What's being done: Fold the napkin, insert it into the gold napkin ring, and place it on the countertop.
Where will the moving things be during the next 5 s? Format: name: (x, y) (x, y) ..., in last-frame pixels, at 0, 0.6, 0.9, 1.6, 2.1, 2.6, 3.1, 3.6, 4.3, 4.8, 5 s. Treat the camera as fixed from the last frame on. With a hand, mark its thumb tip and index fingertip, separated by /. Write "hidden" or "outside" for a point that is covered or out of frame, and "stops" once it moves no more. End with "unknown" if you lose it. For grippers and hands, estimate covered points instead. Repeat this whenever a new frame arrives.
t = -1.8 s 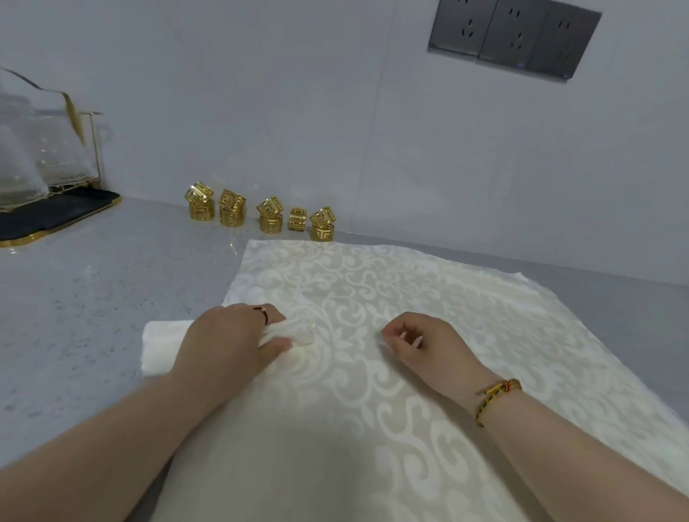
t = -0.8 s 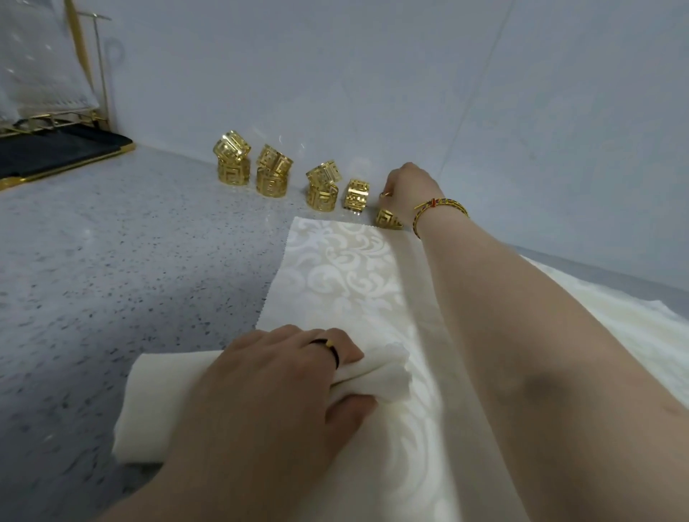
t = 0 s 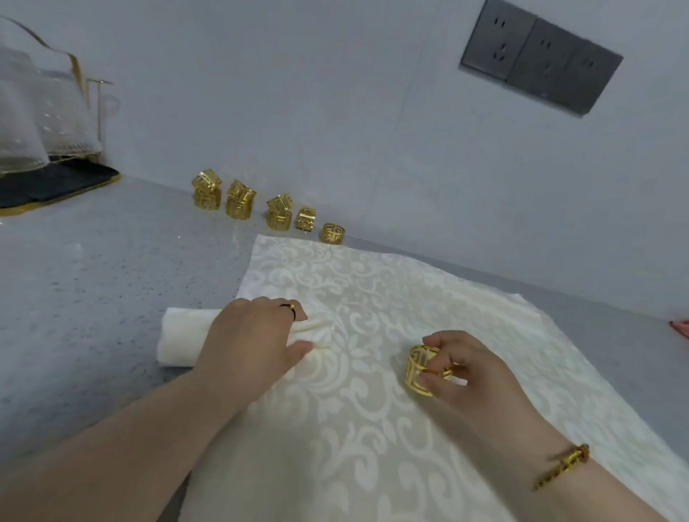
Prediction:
cream damask napkin: (239, 336) (242, 345) (277, 348) (321, 369) (322, 375) (311, 377) (356, 380) (369, 397) (371, 396) (357, 395) (348, 395)
gold napkin ring: (426, 370) (434, 382) (392, 368) (393, 371) (378, 379) (363, 386) (324, 376) (348, 390) (351, 392) (364, 393) (364, 392)
left hand: (327, 321)/(325, 293) (325, 329)/(314, 301) (343, 328)/(339, 334) (394, 402)/(386, 383) (373, 416)/(392, 355) (414, 440)/(384, 357) (351, 410)/(348, 370) (377, 421)/(361, 365) (330, 422)/(336, 372) (332, 429)/(350, 367) (329, 407)/(356, 368)
right hand: (412, 381)/(414, 382) (415, 378)/(422, 337) (375, 375)/(396, 343) (370, 384)/(401, 342) (360, 390)/(395, 358) (369, 381)/(388, 398) (423, 364)/(439, 376) (360, 436)/(364, 345) (372, 412)/(367, 347) (372, 424)/(357, 375) (370, 436)/(360, 376)

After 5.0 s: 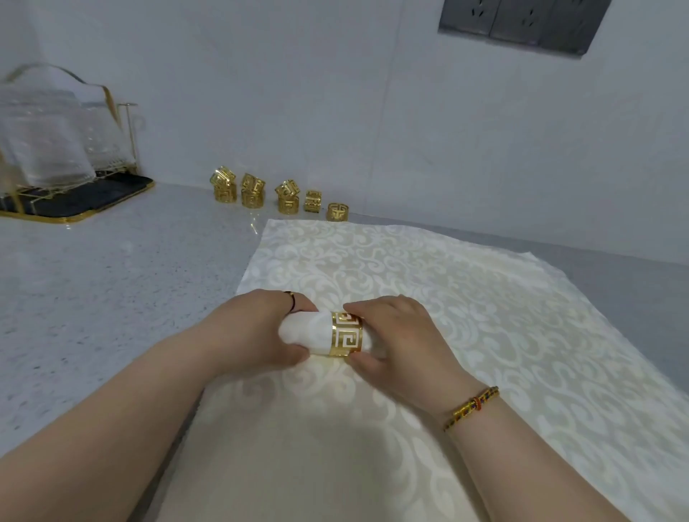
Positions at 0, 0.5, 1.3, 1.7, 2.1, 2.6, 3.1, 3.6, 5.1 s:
cream damask napkin: (328, 334) (186, 304) outside outside outside outside stops
gold napkin ring: (346, 334) (169, 307) outside outside outside stops
cream damask napkin: (415, 317) (415, 317) (415, 317) (415, 317) (415, 317) (415, 317) (415, 317) (415, 317) (419, 332)
left hand: (313, 344)/(335, 312) (116, 319)/(132, 300) outside outside outside outside (104, 302)/(122, 288) outside/(263, 486) (229, 394)/(218, 478)
right hand: (347, 365)/(343, 321) (227, 332)/(236, 277) outside outside outside outside (230, 333)/(235, 286) (326, 386)/(319, 343) (407, 456)/(392, 460)

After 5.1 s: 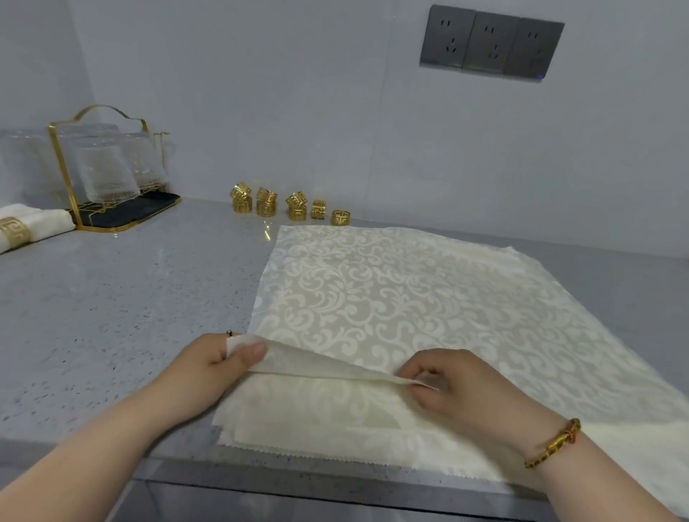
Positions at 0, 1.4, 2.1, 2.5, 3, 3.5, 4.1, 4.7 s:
cream damask napkin: (409, 307) (380, 302) (384, 297) (375, 288) (375, 288) (369, 298) (366, 294) (372, 290)
left hand: (265, 341)/(264, 387) (250, 266)/(242, 259) (335, 315)/(339, 286) (336, 314)/(331, 288) (342, 309)/(327, 281) (317, 303)/(328, 278) (337, 306)/(328, 275) (281, 329)/(292, 266)
right hand: (396, 380)/(385, 383) (480, 301)/(479, 303) (481, 295)/(477, 292) (362, 323)/(351, 302) (430, 284)/(431, 280) (376, 248)/(379, 234) (382, 222)/(377, 226) (395, 318)/(392, 334)

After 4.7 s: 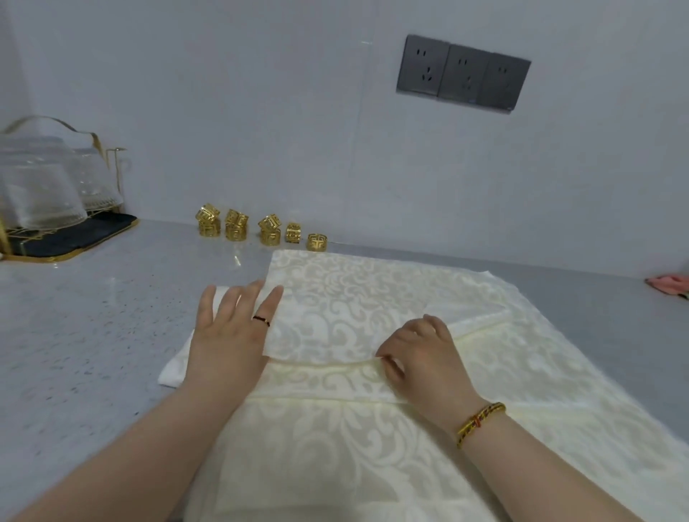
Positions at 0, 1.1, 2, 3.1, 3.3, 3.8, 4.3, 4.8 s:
cream damask napkin: (361, 334) (375, 355) (364, 361) (343, 358) (288, 363) (304, 368) (394, 362) (405, 359)
left hand: (256, 376)/(268, 304) (234, 359)/(254, 334) (301, 314)/(297, 297) (185, 333)/(177, 344) (122, 322)/(123, 334) (323, 262)/(315, 280) (400, 310)/(417, 307) (425, 420)/(400, 335)
right hand: (385, 363)/(381, 379) (453, 348)/(438, 318) (327, 347)/(333, 320) (325, 347)/(319, 324) (284, 371)/(275, 349) (340, 263)/(315, 288) (417, 331)/(422, 331) (464, 355)/(488, 351)

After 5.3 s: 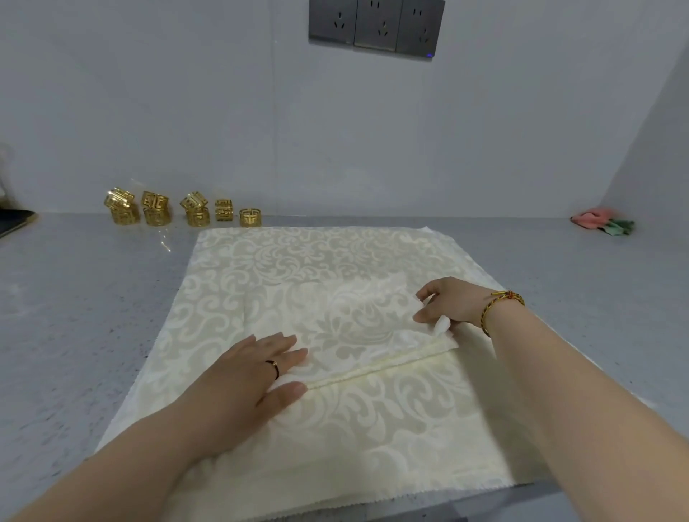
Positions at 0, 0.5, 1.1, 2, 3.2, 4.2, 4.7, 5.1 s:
cream damask napkin: (339, 328) (327, 330) (327, 330) (309, 327) (294, 286) (308, 366) (319, 366) (314, 370)
left hand: (283, 395)/(317, 329) (272, 402)/(288, 314) (270, 376)/(284, 317) (291, 361)/(262, 302) (195, 271)/(207, 265) (248, 293)/(244, 282) (245, 288)/(241, 266) (249, 444)/(273, 419)
right hand: (411, 318)/(411, 304) (337, 308)/(334, 281) (352, 305)/(360, 288) (268, 292)/(263, 275) (305, 185)/(314, 192) (347, 280)/(369, 287) (347, 272)/(355, 277) (379, 300)/(374, 290)

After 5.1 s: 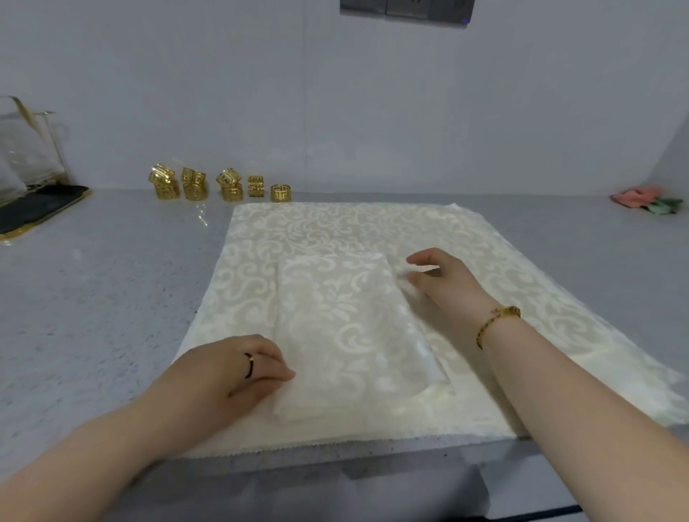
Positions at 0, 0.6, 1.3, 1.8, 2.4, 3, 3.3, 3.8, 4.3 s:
cream damask napkin: (347, 323) (347, 331) (347, 334) (342, 330) (340, 320) (338, 312) (337, 311) (334, 312) (336, 306)
left hand: (291, 379)/(309, 364) (276, 402)/(306, 365) (295, 421)/(306, 379) (280, 343)/(282, 356) (290, 349)/(249, 370) (290, 338)/(259, 342) (292, 349)/(308, 345) (302, 320)/(295, 361) (303, 343)/(291, 338)
right hand: (406, 268)/(401, 258) (433, 362)/(411, 356) (426, 405)/(407, 376) (403, 394)/(394, 362) (413, 342)/(431, 360) (405, 332)/(418, 337) (410, 343)/(400, 330) (397, 329)/(407, 346) (395, 332)/(404, 339)

